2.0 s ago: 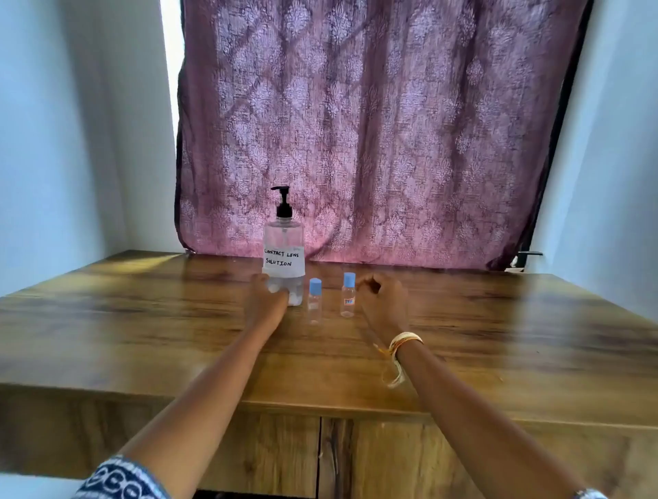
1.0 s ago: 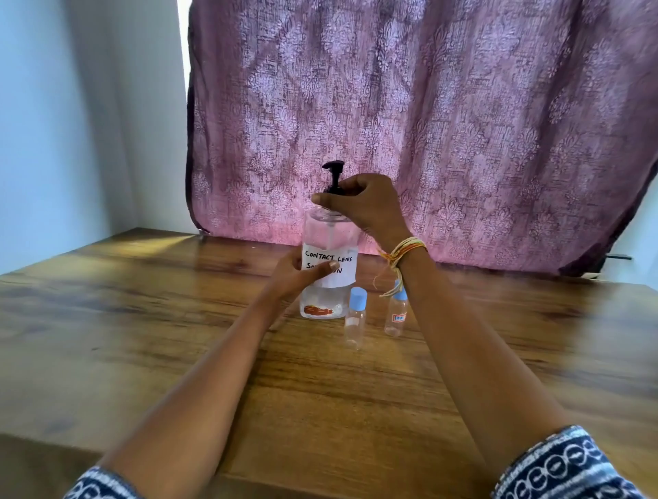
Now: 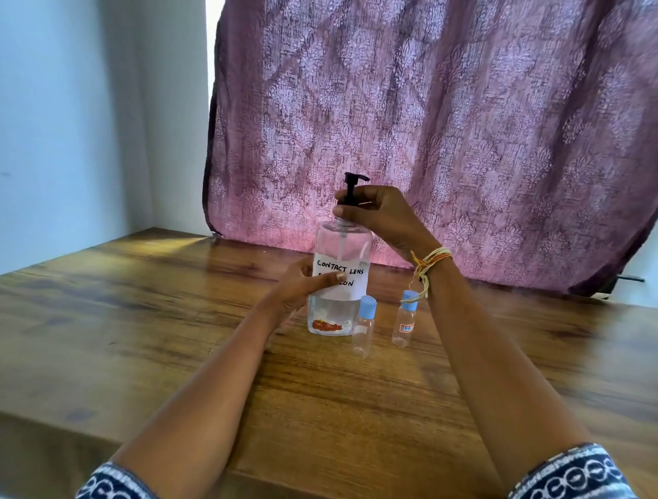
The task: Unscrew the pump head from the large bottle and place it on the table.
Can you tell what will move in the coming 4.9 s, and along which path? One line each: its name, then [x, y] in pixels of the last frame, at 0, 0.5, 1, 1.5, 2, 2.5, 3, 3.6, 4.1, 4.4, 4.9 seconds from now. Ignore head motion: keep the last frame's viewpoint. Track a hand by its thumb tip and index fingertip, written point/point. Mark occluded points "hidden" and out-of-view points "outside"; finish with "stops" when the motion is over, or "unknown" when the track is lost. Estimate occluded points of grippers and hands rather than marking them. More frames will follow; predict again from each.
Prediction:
black pump head with white tube: [349, 200] [348, 203] [347, 202] [348, 201] [347, 200] [347, 199] [347, 199] [348, 196] [369, 169] [388, 154] [450, 131]
right hand: [340, 213]/[338, 202] [343, 217]/[344, 198] [344, 217]/[341, 199] [345, 216]/[342, 200] [344, 214]/[343, 199] [344, 214]/[344, 198] [343, 211]/[343, 198] [340, 210]/[340, 198] [364, 181]/[364, 169] [381, 164]/[381, 155] [447, 129]/[442, 128]

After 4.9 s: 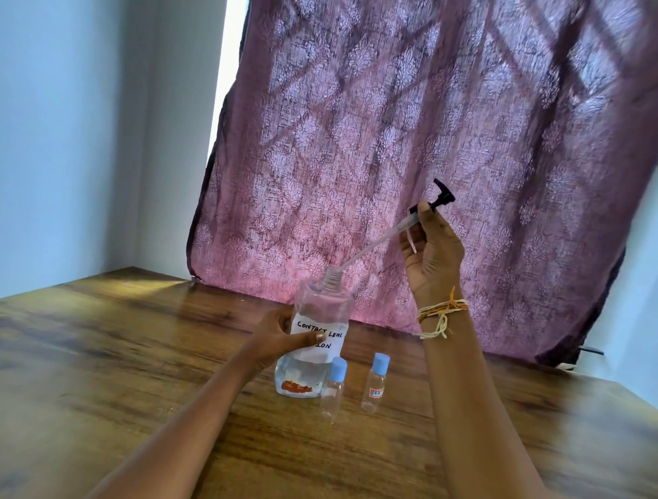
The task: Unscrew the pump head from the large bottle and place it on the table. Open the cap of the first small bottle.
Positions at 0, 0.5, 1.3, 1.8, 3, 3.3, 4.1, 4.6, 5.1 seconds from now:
black pump head with white tube: [417, 213] [443, 218] [445, 318] [425, 410] [451, 427] stops
left hand: [323, 341]/[320, 326] [325, 344]/[324, 328] [326, 351]/[323, 327] [324, 379]/[310, 343] [315, 370]/[301, 362] [325, 396]/[330, 378] [343, 413]/[345, 398] [348, 417]/[338, 397] [347, 417]/[337, 397]
right hand: [416, 209]/[413, 207] [445, 205]/[444, 206] [451, 303]/[453, 302] [416, 381]/[415, 392] [329, 370]/[336, 350] [329, 372]/[335, 359] [329, 381]/[335, 366] [340, 380]/[340, 356] [342, 384]/[341, 354]

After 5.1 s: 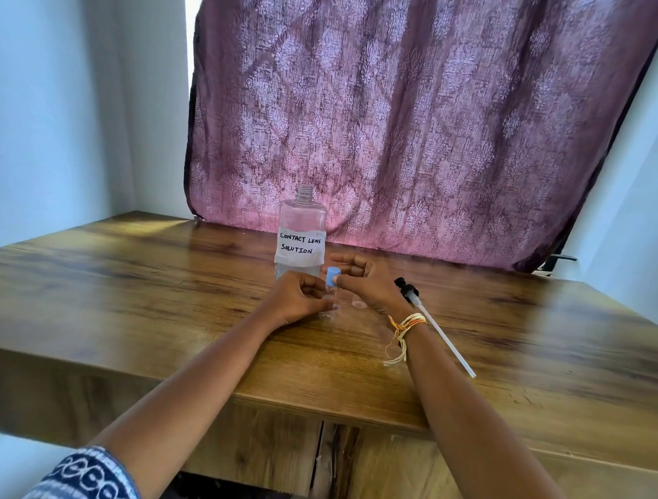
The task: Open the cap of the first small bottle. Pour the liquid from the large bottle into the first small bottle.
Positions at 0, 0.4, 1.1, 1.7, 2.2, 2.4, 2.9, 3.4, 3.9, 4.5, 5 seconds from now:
large clear labelled solution bottle: [300, 245] [300, 245] [300, 245] [300, 245] [300, 245] [300, 245] [300, 245] [300, 245] [299, 247] [352, 191] [412, 264]
small blue cap: [333, 276] [333, 277] [334, 271] [351, 281] [358, 314] stops
left hand: [338, 307]/[330, 295] [337, 306]/[330, 294] [337, 308]/[333, 296] [333, 305]/[327, 292] [335, 320]/[328, 291] [334, 321]/[328, 292] [292, 275]/[293, 278] [289, 272]/[276, 252] [289, 272]/[280, 250] [297, 284]/[294, 283] [338, 309]/[325, 275]
right hand: [333, 282]/[331, 261] [334, 284]/[331, 262] [331, 277]/[333, 260] [346, 276]/[341, 275] [354, 322]/[355, 315] [353, 324]/[355, 306] [362, 284]/[365, 290] [303, 247]/[326, 211] [291, 243]/[301, 230] [350, 178]/[356, 173] [398, 243]/[402, 235]

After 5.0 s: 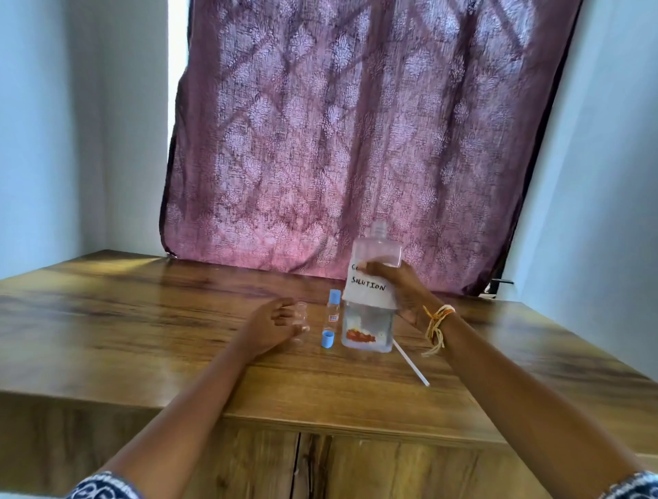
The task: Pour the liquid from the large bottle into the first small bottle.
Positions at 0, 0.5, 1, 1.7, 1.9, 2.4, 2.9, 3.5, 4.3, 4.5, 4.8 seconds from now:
large clear labelled solution bottle: [371, 290] [372, 310] [382, 313] [363, 304] [358, 304] [374, 307] [360, 300] [356, 306] stops
small clear bottle: [299, 322] [300, 320] [300, 322] [298, 320] [296, 316] [298, 315] [300, 317] [306, 331] stops
left hand: [310, 334]/[297, 304] [310, 318]/[308, 308] [302, 322]/[306, 308] [303, 322]/[305, 307] [300, 316]/[303, 299] [300, 315]/[305, 299] [304, 316]/[309, 302] [313, 324]/[316, 318] stops
right hand: [359, 273]/[362, 267] [354, 294]/[364, 271] [366, 310]/[382, 284] [362, 332]/[371, 274] [361, 333]/[368, 272] [356, 306]/[389, 279] [342, 311]/[360, 261] [347, 325]/[345, 275] [353, 327]/[340, 282] stops

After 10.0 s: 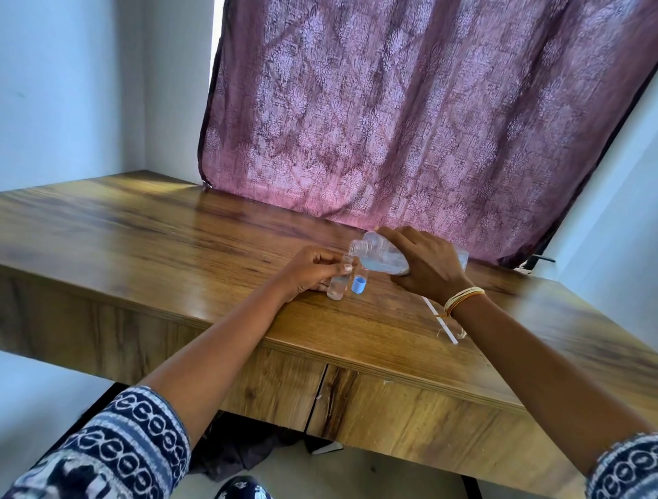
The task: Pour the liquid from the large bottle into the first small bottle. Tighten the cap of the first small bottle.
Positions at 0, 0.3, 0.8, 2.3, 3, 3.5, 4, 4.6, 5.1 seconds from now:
large clear labelled solution bottle: [398, 255] [396, 256] [403, 237] [406, 249] [411, 244] stops
small blue cap: [359, 284] [359, 284] [359, 284] [359, 284] [360, 280] [356, 246] [347, 253] stops
left hand: [350, 270]/[352, 264] [349, 269]/[353, 263] [347, 269]/[350, 263] [347, 271]/[352, 265] [347, 274]/[351, 265] [350, 273]/[350, 265] [347, 280]/[349, 268] stops
right hand: [390, 269]/[382, 229] [385, 272]/[381, 228] [379, 249]/[407, 202] [404, 270]/[441, 243] [358, 285]/[355, 275] [357, 246]/[356, 240] [346, 256]/[345, 244] [351, 266]/[354, 241] [340, 268]/[353, 238]

